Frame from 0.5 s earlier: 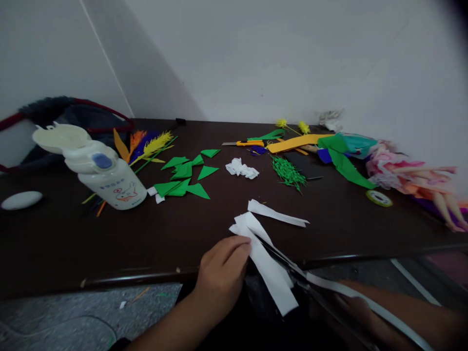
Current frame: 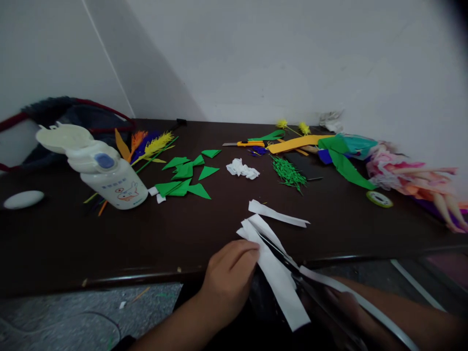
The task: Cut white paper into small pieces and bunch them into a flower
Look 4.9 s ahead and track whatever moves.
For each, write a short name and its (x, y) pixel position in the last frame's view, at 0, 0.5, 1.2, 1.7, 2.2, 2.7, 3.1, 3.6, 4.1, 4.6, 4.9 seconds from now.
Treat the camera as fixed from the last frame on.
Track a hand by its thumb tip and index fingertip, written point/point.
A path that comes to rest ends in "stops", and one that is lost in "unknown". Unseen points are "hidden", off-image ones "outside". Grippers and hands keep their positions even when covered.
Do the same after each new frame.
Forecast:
large scissors with gray-white handles: hidden (293, 264) (318, 230) (329, 216) (322, 213) stops
folded white paper sheet: (272, 265) (267, 258) (266, 237) (270, 242) (275, 264) (272, 213) (274, 224) (278, 247) (266, 215) (259, 213) (258, 216)
left hand: (252, 260)/(263, 255) (254, 254)/(263, 252) (251, 230)/(259, 230) (264, 250)/(265, 242) (271, 272)/(275, 262) (265, 220)/(273, 216) (268, 230)/(272, 225) (285, 284)/(285, 242) (253, 224)/(253, 221) (252, 220)/(255, 210) (256, 224)/(256, 213)

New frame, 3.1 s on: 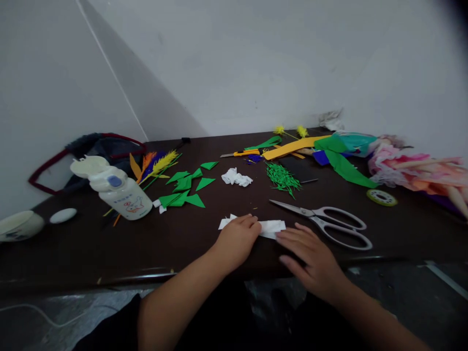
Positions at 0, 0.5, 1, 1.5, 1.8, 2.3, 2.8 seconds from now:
folded white paper sheet: (260, 228) (263, 250) (250, 220) (246, 219) (245, 221) (250, 209) (244, 220)
left hand: (255, 234)/(260, 229) (268, 287)/(269, 245) (239, 229)/(239, 226) (241, 225)/(244, 216) (242, 228)/(243, 219) (246, 220)/(251, 213) (255, 225)/(262, 219)
right hand: (284, 259)/(274, 236) (283, 273)/(269, 249) (267, 221)/(260, 218) (253, 224)/(247, 201) (257, 222)/(250, 218) (259, 208)/(257, 205) (257, 194)/(260, 201)

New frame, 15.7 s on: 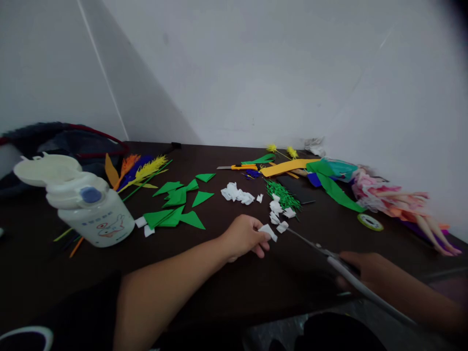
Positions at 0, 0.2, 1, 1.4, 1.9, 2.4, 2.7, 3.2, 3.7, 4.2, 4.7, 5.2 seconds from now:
large scissors with gray-white handles: (333, 260) (346, 236) (347, 220) (347, 212) stops
pile of small white paper pieces: (279, 213) (279, 213) (279, 213) (277, 212) (274, 213) (278, 231) (271, 236) (269, 234) (261, 234) (253, 235) stops
left hand: (271, 238)/(270, 236) (263, 232)/(266, 216) (263, 229)/(266, 225) (261, 232)/(265, 228) (258, 229)/(263, 226) (272, 248)/(268, 212) (272, 259)/(269, 213) (271, 252)/(268, 204) (257, 214)/(256, 196) (244, 218)/(253, 209) (234, 204)/(240, 201) (241, 210)/(248, 211)
right hand: (333, 282)/(335, 281) (351, 251)/(352, 251) unknown

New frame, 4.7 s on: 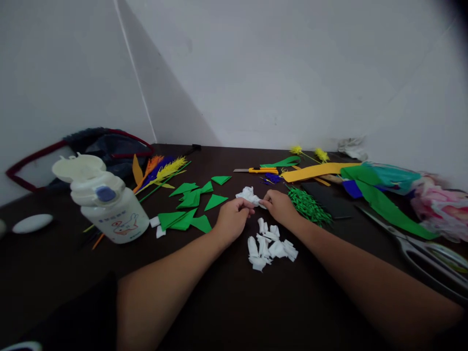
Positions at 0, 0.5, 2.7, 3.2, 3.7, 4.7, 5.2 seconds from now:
left hand: (248, 212)/(255, 209) (256, 220)/(264, 222) unknown
right hand: (262, 200)/(264, 203) (260, 201)/(264, 205) (264, 233)/(262, 236) (269, 218)/(268, 219) (269, 216)/(270, 216) (267, 220)/(264, 219) (268, 221)/(268, 224)

